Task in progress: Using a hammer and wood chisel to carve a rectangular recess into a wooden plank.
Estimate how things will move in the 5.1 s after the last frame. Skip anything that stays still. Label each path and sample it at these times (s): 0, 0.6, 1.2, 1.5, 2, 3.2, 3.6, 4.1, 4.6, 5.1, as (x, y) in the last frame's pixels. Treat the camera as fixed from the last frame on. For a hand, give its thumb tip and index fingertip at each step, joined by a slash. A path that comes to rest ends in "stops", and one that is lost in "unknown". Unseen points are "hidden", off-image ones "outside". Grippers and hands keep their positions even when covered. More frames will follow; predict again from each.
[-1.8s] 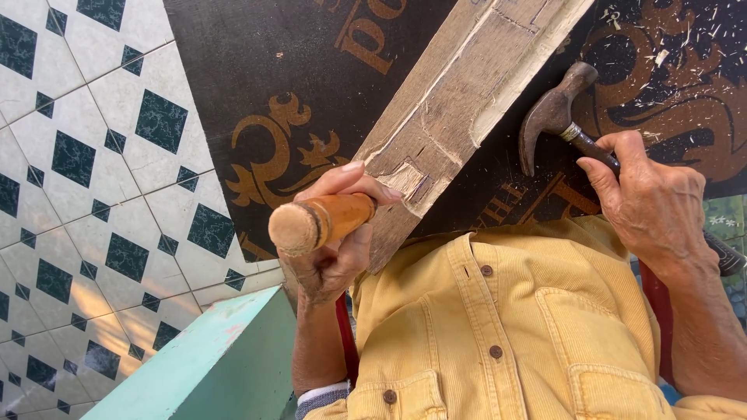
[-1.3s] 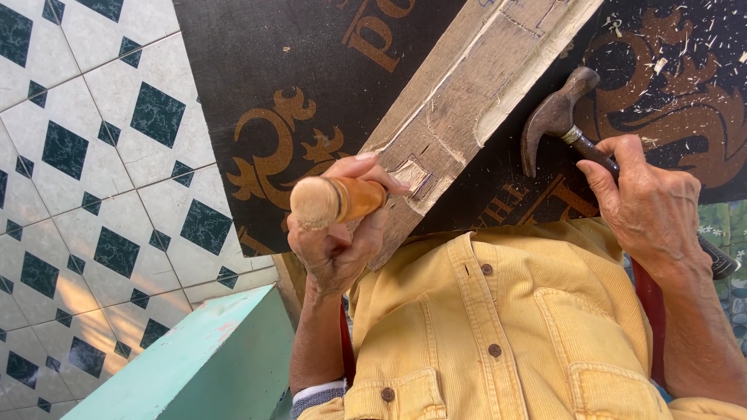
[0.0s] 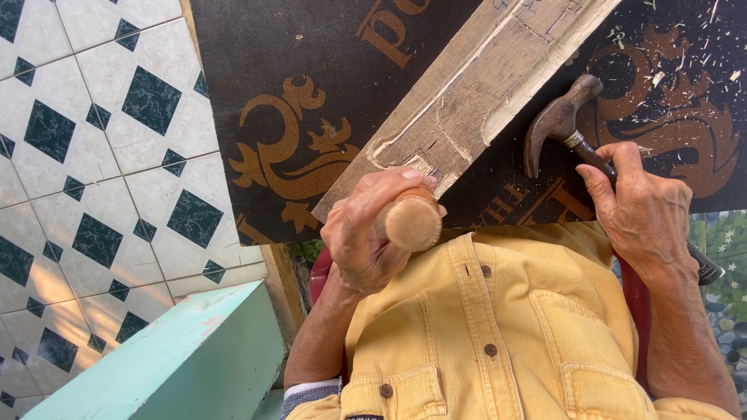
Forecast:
wood chisel with orange wooden handle: (414, 210) (397, 209) (524, 262) (462, 246) (399, 201) (448, 185) (459, 189) (494, 211) (483, 261) (485, 267)
claw hammer with black grip: (605, 167) (606, 165) (606, 165) (609, 159) (610, 162) outside outside (646, 159) (629, 165) (628, 160)
left hand: (415, 222)/(409, 185) (417, 216)/(394, 183) (533, 263)/(544, 256) (449, 241)/(461, 217) (410, 215)/(388, 181) (465, 207)/(453, 162) (475, 212)/(464, 168) (490, 207)/(483, 186) (468, 240)/(487, 239) (479, 257)/(494, 253)
right hand: (583, 171)/(605, 160) (584, 170)/(606, 158) (585, 167)/(609, 158) (589, 163)/(612, 154) (590, 163)/(615, 153) outside outside (626, 164)/(629, 145) (610, 164)/(623, 155) (609, 161)/(625, 150)

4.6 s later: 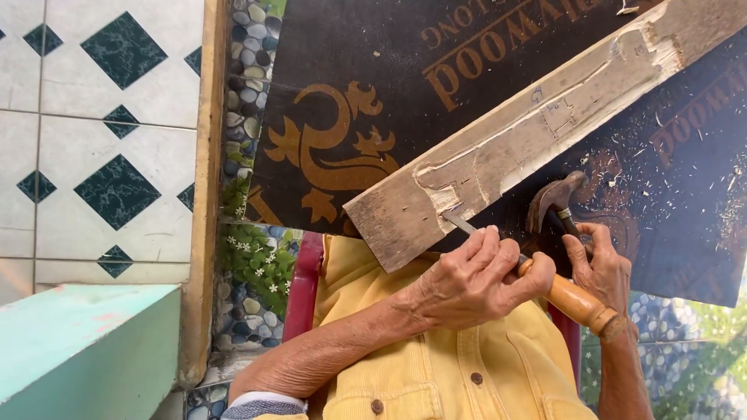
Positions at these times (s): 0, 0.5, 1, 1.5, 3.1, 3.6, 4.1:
wood chisel with orange wooden handle: (531, 271) (519, 281) (537, 290) (458, 183) (533, 190) (541, 210) (552, 270)
claw hammer with black grip: (580, 241) (578, 238) (580, 241) (580, 240) (689, 213) (725, 244) (606, 237)
left hand: (522, 252)/(537, 254) (517, 271)/(528, 271) (546, 285)/(549, 281) (479, 199)/(474, 176) (546, 207)/(545, 181) (545, 219)/(545, 200) (546, 255)/(556, 253)
right hand: (569, 237)/(576, 234) (567, 236)/(576, 231) (564, 235)/(577, 230) (563, 236)/(575, 230) (658, 226)/(640, 198) (673, 244)/(663, 216) (590, 233)/(598, 224)

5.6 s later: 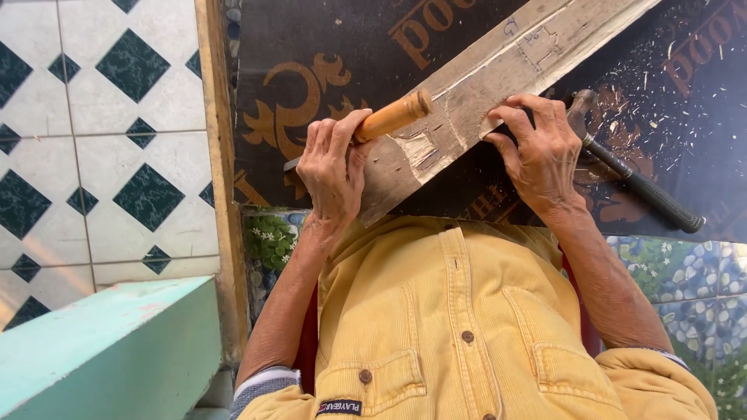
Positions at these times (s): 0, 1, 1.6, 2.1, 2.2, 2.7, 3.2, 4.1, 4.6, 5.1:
wood chisel with orange wooden handle: (362, 132) (400, 84) (436, 88) (402, 50) (404, 49) (407, 51) (420, 56) (432, 61) (447, 77) (446, 79)
claw hammer with black grip: (622, 170) (622, 170) (622, 178) (623, 170) (621, 169) (621, 168) (621, 168) (621, 175) outside outside
left hand: (377, 139)/(367, 112) (413, 95)/(401, 50) (445, 98)/(443, 67) (389, 49)/outside (396, 46)/outside (384, 31)/(402, 3) (395, 36)/(426, 8) (450, 68)/(444, 45) (465, 91)/(460, 65) (467, 90)/(462, 66)
right hand: (485, 130)/(493, 114) (484, 126)/(497, 109) (561, 145)/(570, 130) (589, 151)/(600, 137) (588, 150)/(597, 137) (589, 154)/(595, 140) (591, 154)/(596, 139) (600, 163)/(614, 162) outside outside

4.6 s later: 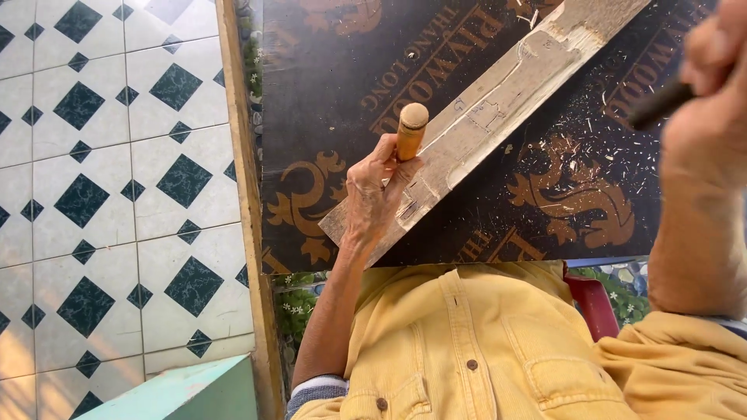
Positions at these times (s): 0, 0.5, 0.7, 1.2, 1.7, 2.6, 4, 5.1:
wood chisel with orange wooden handle: (406, 152) (407, 153) (404, 153) (391, 136) (384, 128) (364, 126) (382, 153) (398, 160)
claw hammer with black grip: (694, 82) (648, 59) (540, 100) (556, 205) (549, 213) (546, 210) (543, 210) (533, 88)
left hand: (421, 159)/(414, 142) (423, 158)/(416, 142) (418, 159)/(411, 144) (405, 140)/(400, 130) (400, 131)/(398, 122) (371, 124)/(375, 117) (395, 158)/(394, 140) (408, 167)/(404, 156)
right hand: (740, 28)/(719, 52) (617, 18)/(600, 53) (505, 104)/(491, 83) (536, 204)/(539, 184) (525, 209)/(530, 193) (521, 207)/(528, 193) (526, 208)/(531, 194) (515, 89)/(496, 85)

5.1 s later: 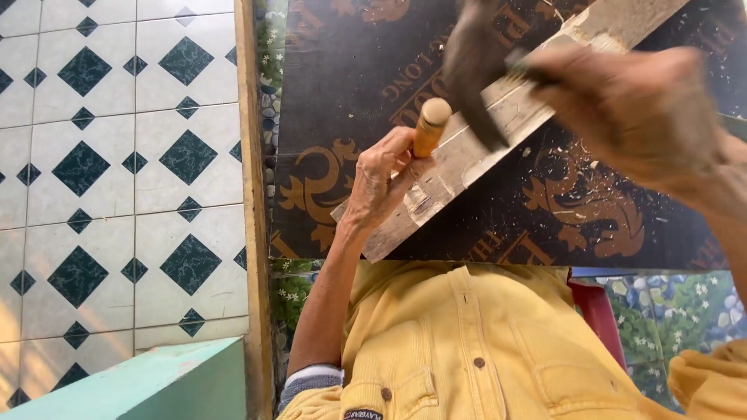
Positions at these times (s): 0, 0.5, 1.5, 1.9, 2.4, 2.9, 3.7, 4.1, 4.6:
wood chisel with orange wooden handle: (423, 149) (420, 143) (370, 120) (384, 136) (398, 147) (407, 163) (411, 162) (410, 156) (385, 129)
claw hammer with black grip: (584, 84) (569, 150) (548, 228) (545, 231) (545, 231) (590, 178) (524, 152) (524, 145) (555, 220)
left hand: (433, 158)/(429, 146) (427, 149)/(425, 141) (379, 125)/(385, 115) (392, 143)/(400, 127) (403, 156)/(414, 137) (413, 167)/(422, 153) (415, 171)/(420, 159) (414, 163)/(413, 164) (391, 136)/(399, 125)
right hand: (554, 87)/(534, 81) (536, 149)/(529, 133) (523, 224)/(532, 214) (523, 225)/(532, 215) (523, 224)/(532, 216) (570, 172)/(577, 159) (560, 127)/(522, 107) (503, 153)/(494, 145) (535, 218)/(538, 210)

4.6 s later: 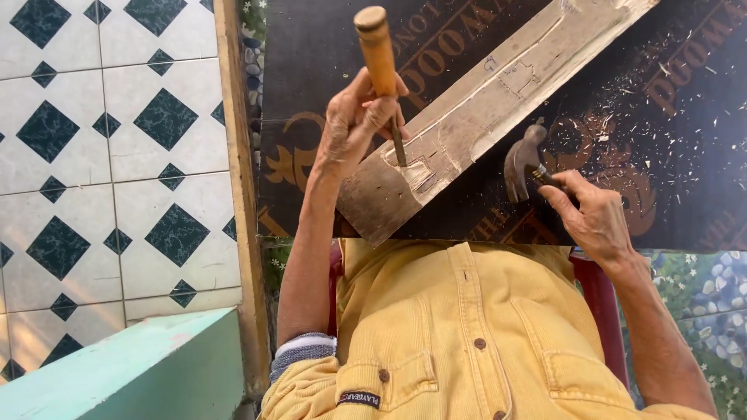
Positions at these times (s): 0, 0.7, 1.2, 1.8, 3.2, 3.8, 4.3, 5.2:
wood chisel with orange wooden handle: (386, 93) (370, 96) (386, 113) (395, 127) (417, 134) (389, 106) (354, 91) (400, 135)
claw hammer with black grip: (566, 194) (559, 200) (560, 202) (562, 201) (739, 77) (581, 195) (570, 209) (569, 208)
left hand: (394, 102)/(402, 89) (378, 105)/(385, 89) (390, 123)/(399, 105) (403, 136)/(412, 122) (423, 142)/(415, 143) (396, 113)/(406, 100) (351, 94)/(363, 85) (409, 149)/(406, 149)
right hand: (545, 191)/(548, 182) (535, 195)/(549, 189) (535, 194)/(550, 189) (537, 193)/(549, 188) (671, 81)/(646, 49) (558, 195)/(561, 189) (547, 201)/(557, 199) (544, 201)/(557, 199)

